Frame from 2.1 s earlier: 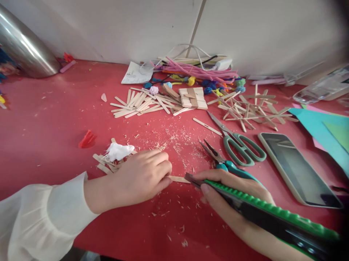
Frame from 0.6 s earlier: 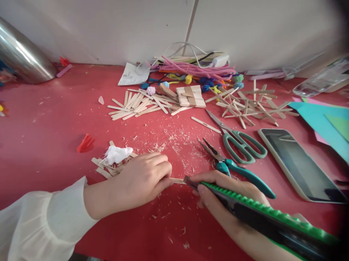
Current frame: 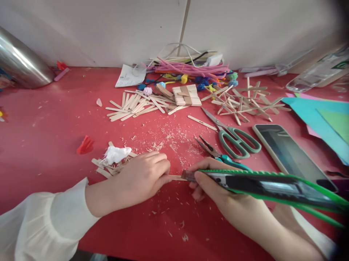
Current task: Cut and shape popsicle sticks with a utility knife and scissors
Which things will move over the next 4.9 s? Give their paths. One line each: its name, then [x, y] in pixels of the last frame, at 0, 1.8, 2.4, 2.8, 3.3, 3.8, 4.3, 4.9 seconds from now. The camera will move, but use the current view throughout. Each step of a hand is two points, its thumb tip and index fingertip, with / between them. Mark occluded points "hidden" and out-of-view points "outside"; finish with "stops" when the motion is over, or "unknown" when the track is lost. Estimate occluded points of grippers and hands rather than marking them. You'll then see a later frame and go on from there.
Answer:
green and black utility knife: [264, 186] [265, 196] [257, 200] [249, 236] [257, 204] [258, 201] [261, 197] [263, 198]
wooden popsicle stick: [174, 178] [181, 192] [184, 188] [184, 189] [183, 189] [185, 188] stops
left hand: [173, 175]/[161, 179] [173, 191]/[173, 185] [172, 249]/[185, 200] [170, 244]/[183, 201] [172, 243]/[184, 202] [174, 244]/[189, 197] stops
right hand: [195, 172]/[191, 177] [198, 177]/[192, 178] [198, 180]/[191, 186] [205, 195]/[203, 217] [199, 179]/[191, 188] [199, 177]/[191, 180] [199, 178]/[192, 186] [200, 176]/[193, 184]

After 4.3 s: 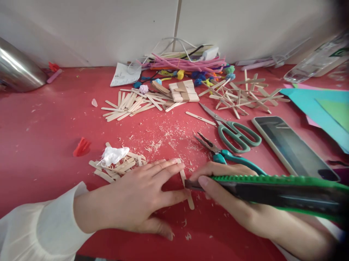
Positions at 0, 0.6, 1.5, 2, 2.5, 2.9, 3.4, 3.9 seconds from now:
green and black utility knife: [264, 191] [267, 192] [266, 198] [266, 202] [262, 204] [258, 199] [260, 196] [267, 189]
left hand: [177, 246]/[189, 194] [178, 244]/[191, 193] [172, 258]/[192, 190] [174, 259]/[193, 194] unknown

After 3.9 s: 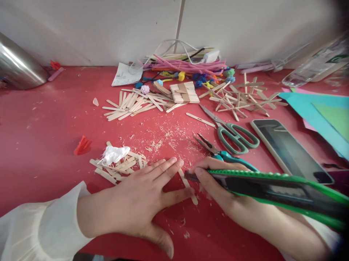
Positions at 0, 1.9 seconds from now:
green and black utility knife: [264, 189] [268, 197]
left hand: outside/[195, 190] [181, 213]/[182, 182]

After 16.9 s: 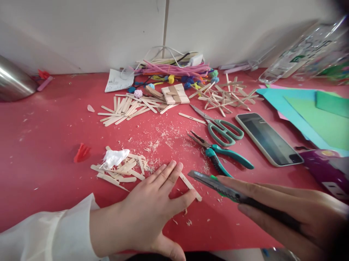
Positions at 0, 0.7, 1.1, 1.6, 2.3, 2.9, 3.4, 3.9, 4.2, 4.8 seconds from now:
green and black utility knife: hidden hidden [248, 187] [211, 121] [207, 128] [200, 149] [199, 146] [206, 145] [203, 149] [213, 144]
wooden popsicle stick: [188, 184] [189, 188] [188, 186] [188, 175] [185, 155] [165, 133] [161, 129] [162, 134] stops
left hand: outside/[195, 191] outside/[200, 192] [187, 236]/[190, 182] [182, 173]/[176, 174] [184, 161]/[184, 160] [165, 139]/[164, 145] [161, 137]/[159, 144] [162, 140]/[159, 147] stops

